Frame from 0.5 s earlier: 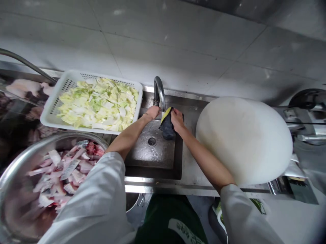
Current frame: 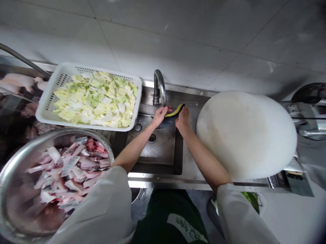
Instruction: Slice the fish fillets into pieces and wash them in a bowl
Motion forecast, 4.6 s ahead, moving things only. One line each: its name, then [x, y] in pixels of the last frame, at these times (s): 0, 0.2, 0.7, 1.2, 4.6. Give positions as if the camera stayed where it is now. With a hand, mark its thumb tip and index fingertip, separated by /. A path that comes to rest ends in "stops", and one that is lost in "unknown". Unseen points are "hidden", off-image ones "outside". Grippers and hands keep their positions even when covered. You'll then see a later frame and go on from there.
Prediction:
yellow and dark grey cleaning cloth: [174, 112] [172, 115] [167, 130] [169, 136] [197, 85]
left hand: [169, 107]/[170, 107] [177, 126]/[172, 121] [157, 126]/[163, 122] [167, 129]/[168, 122] [180, 159]/[181, 158]

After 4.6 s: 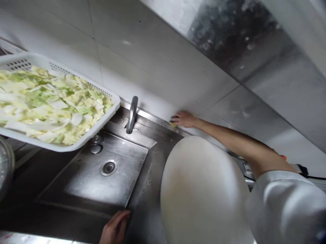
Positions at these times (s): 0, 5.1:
yellow and dark grey cleaning cloth: [174, 123] [188, 174]
right hand: [175, 121]/[174, 121] [184, 178]/[179, 177]

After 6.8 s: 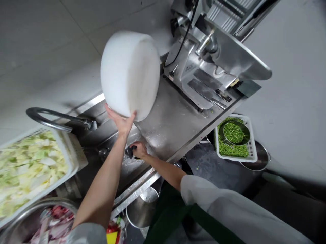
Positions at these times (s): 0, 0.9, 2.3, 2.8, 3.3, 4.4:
yellow and dark grey cleaning cloth: [131, 151] [171, 147] [216, 112] [140, 152] [187, 120] hidden
thick round white cutting board: [130, 76] [127, 71] hidden [133, 72] [133, 71] [147, 77]
left hand: [134, 110]/[104, 103] [146, 102]/[111, 91] unknown
right hand: [133, 150]/[127, 149] [170, 154]/[169, 150] [207, 112]/[209, 106] [136, 154]/[136, 154] [189, 130]/[187, 126] unknown

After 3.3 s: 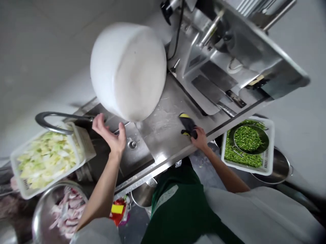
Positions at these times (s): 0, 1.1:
thick round white cutting board: [129, 72] [143, 78]

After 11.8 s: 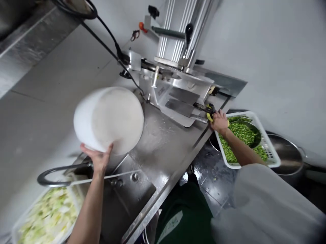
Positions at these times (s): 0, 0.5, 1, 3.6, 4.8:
yellow and dark grey cleaning cloth: [211, 113] [158, 155] [160, 117] [118, 197] [111, 175]
right hand: [208, 122]/[211, 115] [160, 158]/[156, 155] [157, 126]/[155, 119] [108, 208]/[113, 203] [221, 132]/[222, 130]

